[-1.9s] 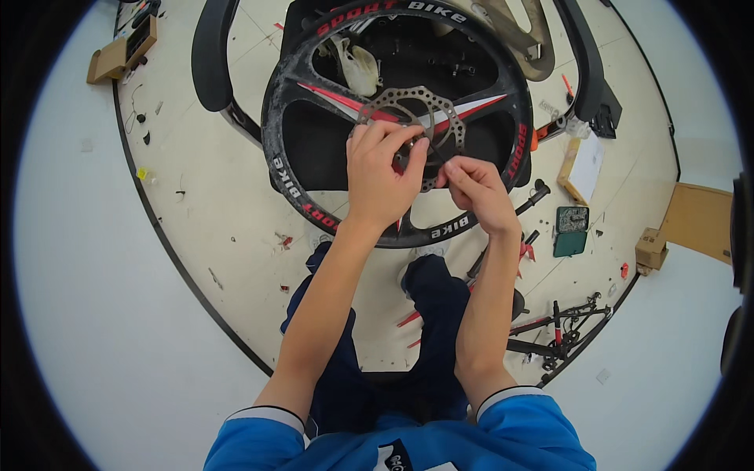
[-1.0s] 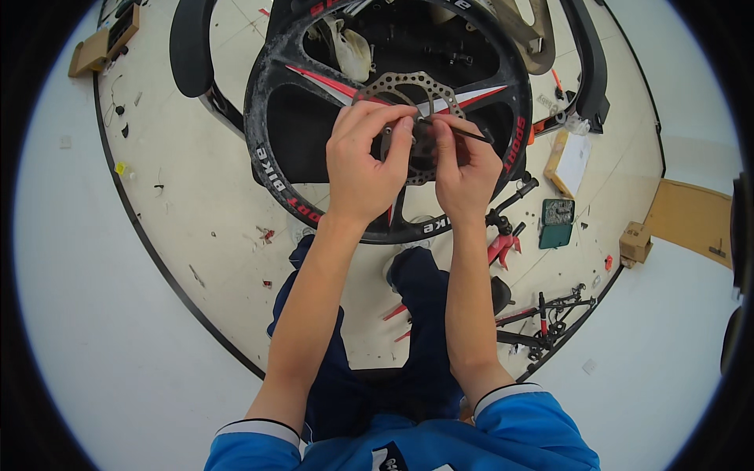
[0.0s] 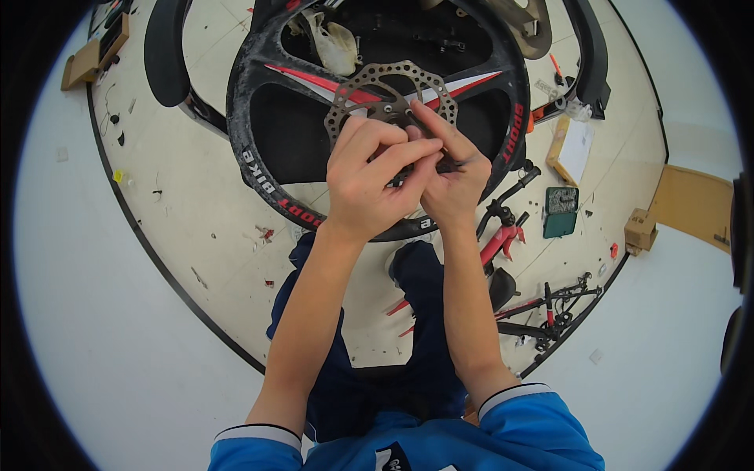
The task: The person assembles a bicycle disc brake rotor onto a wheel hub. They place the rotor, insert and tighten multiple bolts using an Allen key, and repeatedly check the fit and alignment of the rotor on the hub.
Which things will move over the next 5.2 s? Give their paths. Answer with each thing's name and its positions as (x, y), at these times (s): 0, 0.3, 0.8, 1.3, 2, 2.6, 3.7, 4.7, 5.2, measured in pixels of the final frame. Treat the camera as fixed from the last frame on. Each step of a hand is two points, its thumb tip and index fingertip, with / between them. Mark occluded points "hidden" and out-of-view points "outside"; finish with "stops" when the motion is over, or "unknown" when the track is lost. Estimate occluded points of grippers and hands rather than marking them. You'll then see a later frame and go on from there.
black L-shaped Allen key: (434, 141) (433, 145) (425, 146) (442, 171) (445, 166) (432, 141) (425, 136) (427, 158) (419, 145)
left hand: (421, 158)/(429, 146) (424, 154)/(430, 138) (425, 160)/(432, 149) (423, 168)/(447, 143) (422, 156)/(435, 138) (420, 150)/(432, 122) (418, 147)/(404, 141) (436, 150)/(429, 152) (435, 153)/(431, 150)
right hand: (413, 138)/(418, 105) (416, 136)/(426, 115) (426, 147)/(423, 116) (417, 143)/(417, 117) (409, 142)/(415, 111) (414, 138)/(416, 108) stops

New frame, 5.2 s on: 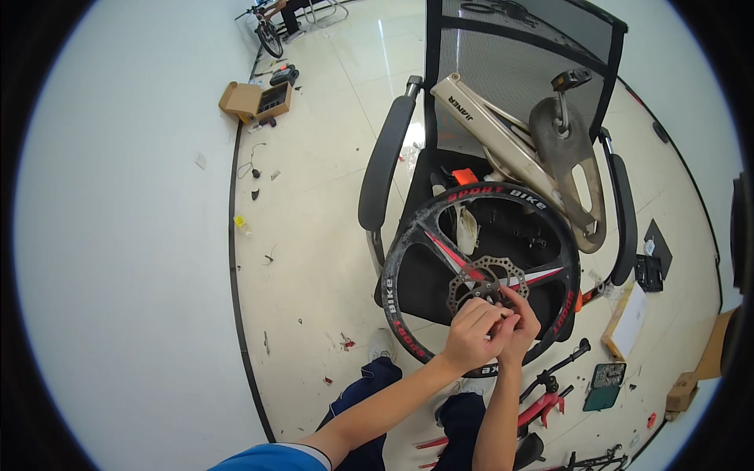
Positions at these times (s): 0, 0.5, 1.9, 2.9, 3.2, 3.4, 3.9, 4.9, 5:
black L-shaped Allen key: (504, 310) (509, 311) (513, 310) (502, 293) hidden hidden hidden hidden hidden
left hand: (513, 316)/(511, 314) (512, 323)/(518, 310) (509, 316)/(513, 299) (489, 295)/(495, 288) (490, 308)/(502, 292) (497, 309)/(509, 291) (492, 307)/(506, 291) (483, 302)/(491, 284) (481, 300)/(490, 281)
right hand: (502, 305)/(508, 288) (512, 319)/(520, 313) (516, 311)/(526, 307) (507, 293)/(511, 289) (506, 297)/(509, 287) (510, 298)/(513, 289) (506, 301)/(510, 288) (500, 305)/(502, 292) (499, 303)/(501, 293)

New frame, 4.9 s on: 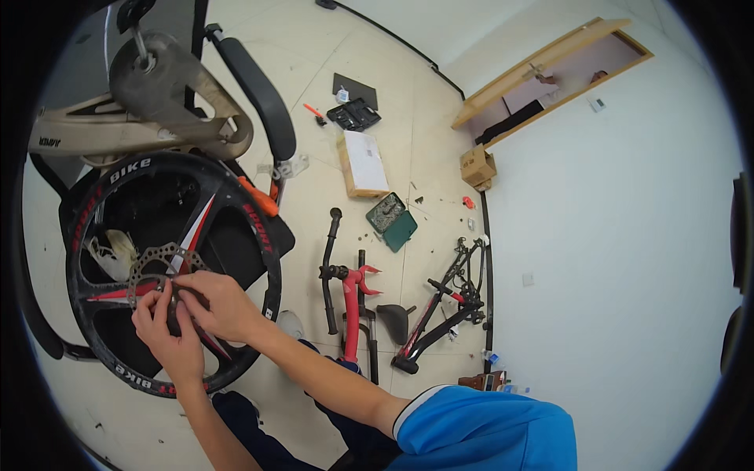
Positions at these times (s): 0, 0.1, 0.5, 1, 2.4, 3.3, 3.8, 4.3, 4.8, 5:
black L-shaped Allen key: hidden hidden hidden (200, 274) (200, 285) (194, 295) (205, 292) (215, 289) (199, 288) (201, 295)
left hand: (178, 304)/(166, 282) (175, 304)/(163, 281) (185, 304)/(178, 290) (180, 290)/(172, 281) (182, 286)/(170, 275) (185, 289)/(173, 279) (181, 288)/(172, 281) (188, 286)/(178, 280) (180, 289)/(171, 283) (177, 290)/(168, 282)
right hand: (186, 294)/(178, 280) (183, 294)/(178, 283) (196, 266)/(197, 259) (189, 280)/(187, 270) (182, 291)/(176, 278) (187, 295)/(172, 281) (187, 290)/(179, 275) (184, 288)/(189, 262) (183, 288)/(174, 274) (180, 293)/(173, 281)

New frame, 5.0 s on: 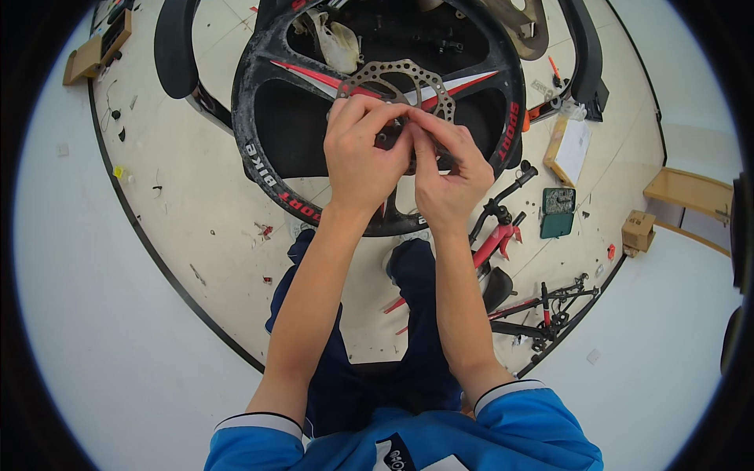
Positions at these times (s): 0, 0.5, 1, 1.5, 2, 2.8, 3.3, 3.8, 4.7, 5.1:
black L-shaped Allen key: (438, 148) (437, 143) (436, 140) (447, 146) (464, 144) (429, 130) (431, 123) (443, 124) (417, 118) (412, 119)
left hand: (403, 124)/(404, 110) (410, 128)/(413, 113) (412, 131)/(415, 113) (414, 130)/(418, 116) (414, 127)/(415, 117) (411, 136)/(413, 115) (411, 128)/(410, 114) (413, 135)/(413, 113) (411, 131)/(405, 112) (417, 124)/(406, 109)
right hand: (412, 130)/(419, 114) (415, 129)/(425, 106) (413, 127)/(424, 106) (420, 127)/(433, 111) (423, 128)/(441, 129) (418, 133)/(428, 134) (429, 146)/(429, 114) (434, 139)/(431, 101) (459, 124)/(434, 124) (421, 134)/(413, 125)

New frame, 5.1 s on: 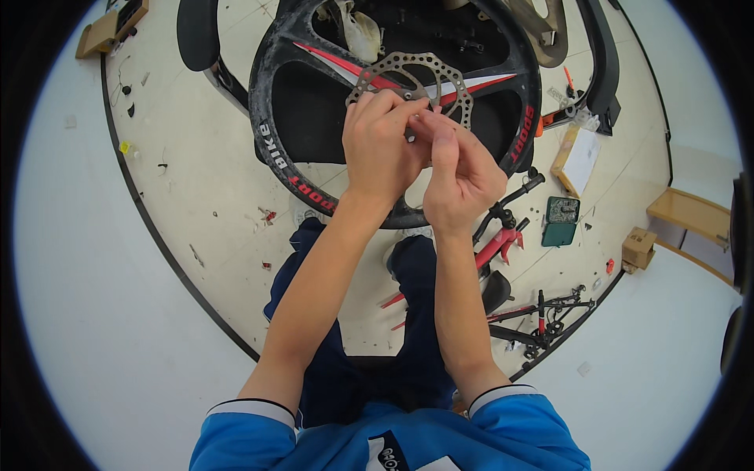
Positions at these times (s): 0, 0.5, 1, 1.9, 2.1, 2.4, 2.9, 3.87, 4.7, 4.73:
black L-shaped Allen key: (431, 112) (447, 124) (460, 134) (428, 164) (421, 171) (432, 170) (439, 114) (468, 100) (472, 106) (472, 106)
left hand: (434, 118)/(425, 103) (432, 118)/(426, 108) (430, 119)/(425, 104) (422, 111)/(426, 100) (424, 108)/(427, 98) (426, 108)/(426, 101) (417, 113)/(425, 103) (428, 118)/(427, 100) stops
right hand: (439, 128)/(432, 118) (464, 120)/(441, 109) (478, 112)/(471, 102) (430, 109)/(428, 108) (431, 107)/(422, 113) (429, 101)/(413, 130) (438, 114)/(435, 126) (488, 96)/(481, 95) (475, 101)/(475, 101) (476, 102)/(475, 101)

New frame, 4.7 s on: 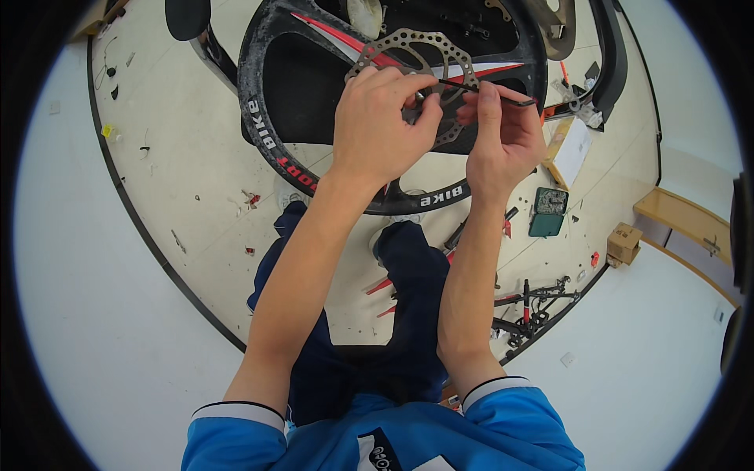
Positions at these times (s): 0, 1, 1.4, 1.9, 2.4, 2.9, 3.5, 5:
black L-shaped Allen key: (481, 91) (469, 106) (464, 113) (468, 111) (474, 126) (470, 118) (447, 127) (443, 111)
left hand: (431, 101)/(432, 86) (431, 101)/(434, 79) (435, 104)/(436, 88) (442, 103)/(437, 87) (439, 108)/(438, 90) (433, 106)/(435, 83) (424, 114)/(433, 87) (421, 123)/(434, 80)
right hand: (485, 87)/(483, 86) (443, 100)/(455, 85) (436, 105)/(444, 85) (439, 103)/(450, 83) (438, 104)/(463, 96) (440, 102)/(453, 94) (434, 115)/(447, 104) (438, 118)/(446, 125)

